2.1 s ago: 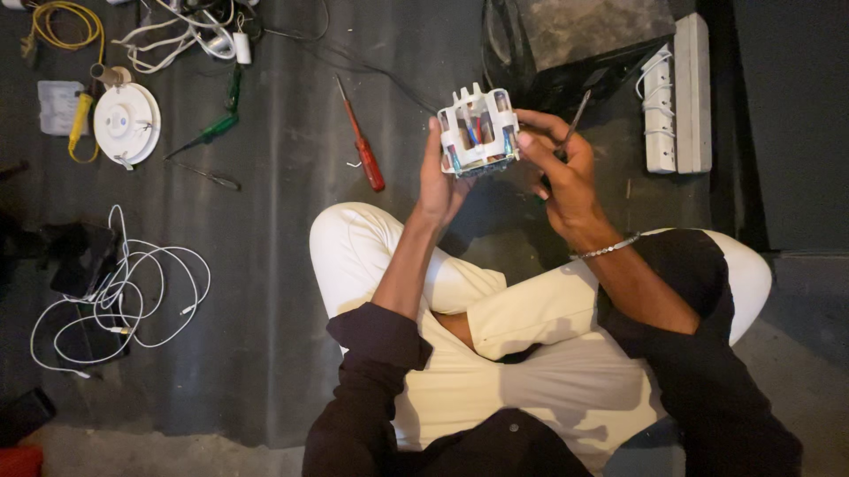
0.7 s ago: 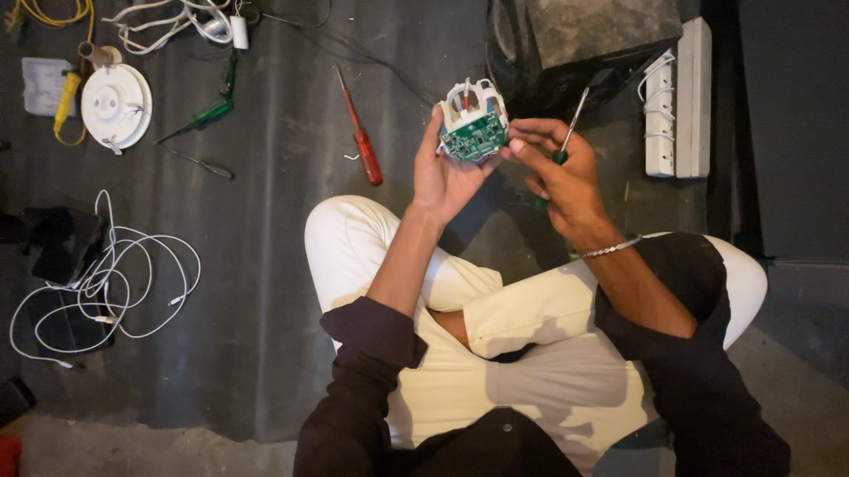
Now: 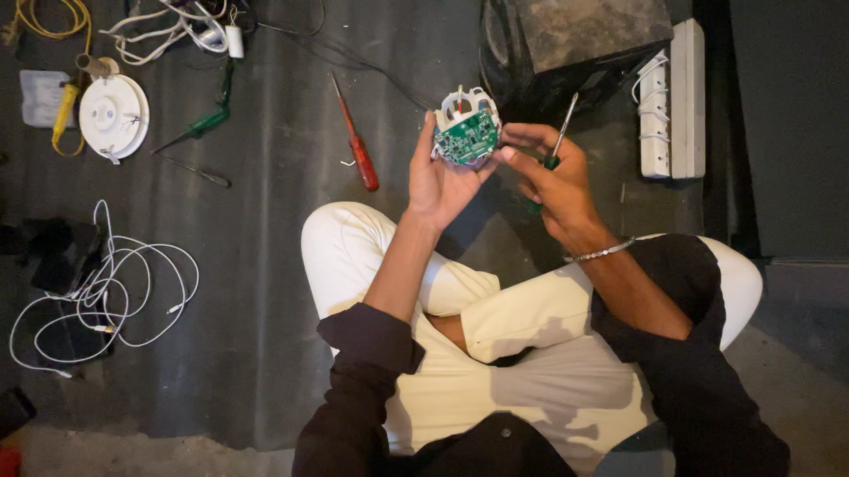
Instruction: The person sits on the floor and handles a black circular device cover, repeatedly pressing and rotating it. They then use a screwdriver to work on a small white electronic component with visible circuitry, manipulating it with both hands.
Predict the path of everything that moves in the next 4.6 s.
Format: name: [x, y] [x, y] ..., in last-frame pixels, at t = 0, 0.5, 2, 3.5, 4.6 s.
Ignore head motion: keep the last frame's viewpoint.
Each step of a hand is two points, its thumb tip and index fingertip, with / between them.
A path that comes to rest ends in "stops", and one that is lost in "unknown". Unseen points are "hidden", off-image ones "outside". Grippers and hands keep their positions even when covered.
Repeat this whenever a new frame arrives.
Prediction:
white electronic component with green circuit board: [466, 127] [467, 129] [438, 127] stops
green-handled screwdriver: [554, 154] [553, 156] [493, 177] stops
left hand: [427, 114]/[477, 109] [428, 115]/[478, 109] [436, 143]/[451, 107] [447, 149]/[444, 113] [448, 154]/[446, 112]
right hand: [508, 156]/[511, 131] [508, 158]/[511, 134] [493, 186]/[480, 156] [502, 179]/[483, 168] [488, 185]/[483, 171]

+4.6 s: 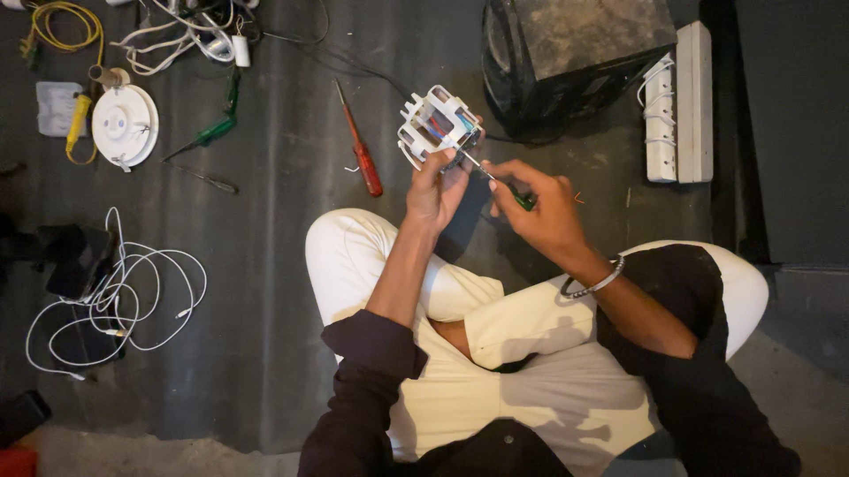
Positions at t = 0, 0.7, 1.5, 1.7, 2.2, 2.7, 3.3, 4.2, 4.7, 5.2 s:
white electronic component with green circuit board: [439, 129] [449, 131] [452, 133] [452, 132] [449, 132] [449, 131] [449, 131] [442, 129] [450, 132] [455, 137]
green-handled screwdriver: [499, 183] [503, 183] [504, 184] [504, 183] [503, 180] [503, 183] [505, 186] [499, 187] [499, 186] [515, 176]
left hand: [452, 154]/[450, 112] [459, 154]/[460, 119] [464, 154]/[458, 122] [463, 156]/[456, 125] [459, 152]/[452, 122] [460, 150]/[456, 122] [462, 153]/[458, 123] [440, 143]/[457, 114] [440, 141]/[463, 119] [424, 129]/[465, 115]
right hand: [492, 185]/[487, 170] [505, 183]/[488, 176] [502, 187]/[498, 166] [500, 190]/[497, 165] [505, 182]/[494, 170] [497, 187]/[486, 169] [499, 189]/[494, 168] [501, 185]/[477, 159] [501, 181]/[480, 166] [519, 166]/[497, 155]

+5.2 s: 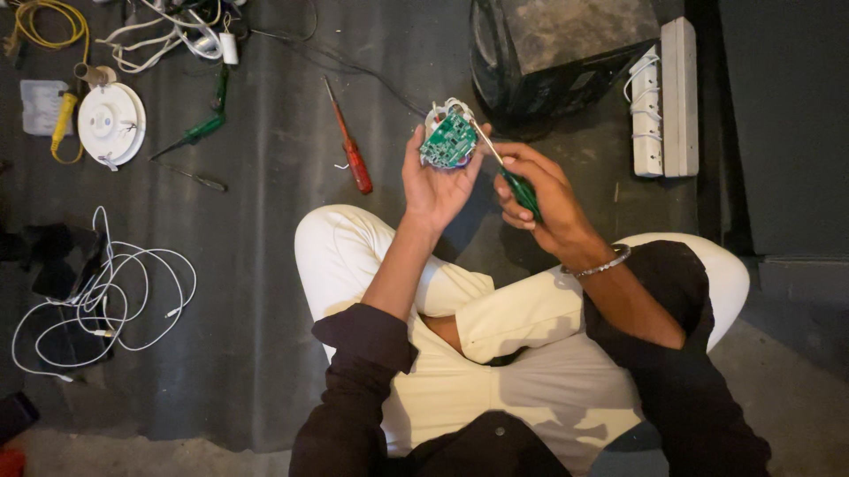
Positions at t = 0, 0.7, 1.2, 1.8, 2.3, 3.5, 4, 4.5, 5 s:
white electronic component with green circuit board: [448, 134] [448, 135] [441, 134] [443, 133] [423, 130] [463, 151] [485, 156] [495, 146] [500, 145]
green-handled screwdriver: [508, 172] [511, 170] [509, 171] [508, 172] [502, 176] [536, 157] [527, 162] [528, 174] [532, 179]
left hand: [418, 127]/[458, 112] [418, 127]/[452, 114] [408, 127]/[462, 116] [411, 129]/[455, 119] [454, 155]/[425, 122] [437, 138]/[459, 115] [457, 134]/[475, 130] [436, 127]/[476, 122] [440, 123]/[478, 126]
right hand: [512, 162]/[490, 152] [512, 160]/[492, 150] [512, 161]/[492, 152] [510, 163]/[489, 156] [504, 176]/[488, 164] [495, 165]/[504, 149] [496, 167]/[504, 143] [522, 155]/[511, 147] [522, 156]/[514, 153]

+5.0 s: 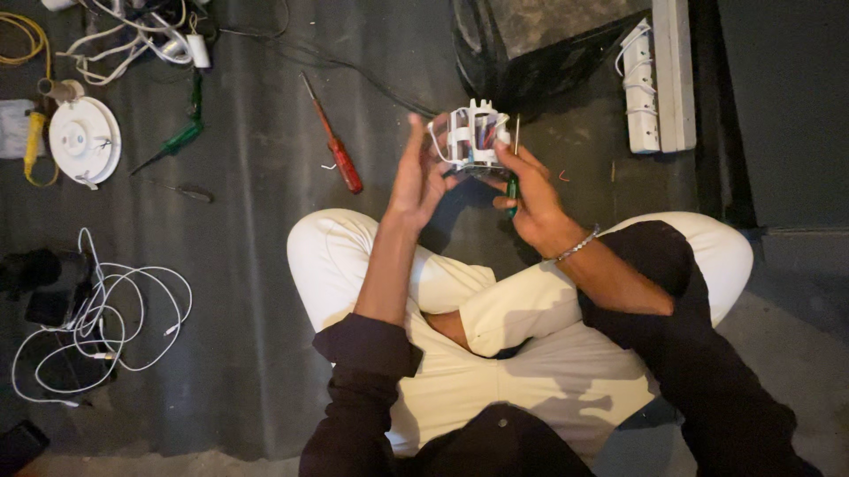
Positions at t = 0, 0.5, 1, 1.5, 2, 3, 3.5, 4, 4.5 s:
white electronic component with green circuit board: [476, 138] [547, 124] [595, 100] [600, 116] stops
green-handled screwdriver: [513, 170] [582, 135] [634, 108] [629, 83] [621, 47] [492, 144] [494, 128] [562, 92] [502, 129]
dusty black speaker box: [549, 36] [549, 36] [549, 36] [547, 33] [532, 42] [485, 63] [483, 60] [500, 71] [500, 73]
left hand: [412, 119]/[454, 118] [428, 129]/[442, 125] [425, 131]/[439, 129] [423, 133]/[436, 129] [415, 122]/[424, 112] [425, 138]/[405, 104] [431, 131]/[401, 93] [471, 166]/[450, 143] [427, 134]/[411, 120]
right hand: [501, 146]/[493, 143] [551, 129]/[551, 132] [611, 98]/[628, 98] [590, 28]/[633, 11] [585, 40]/[607, 70] [486, 142]/[493, 99] [498, 133]/[492, 99] [516, 113]/[554, 81] [481, 139]/[489, 102]

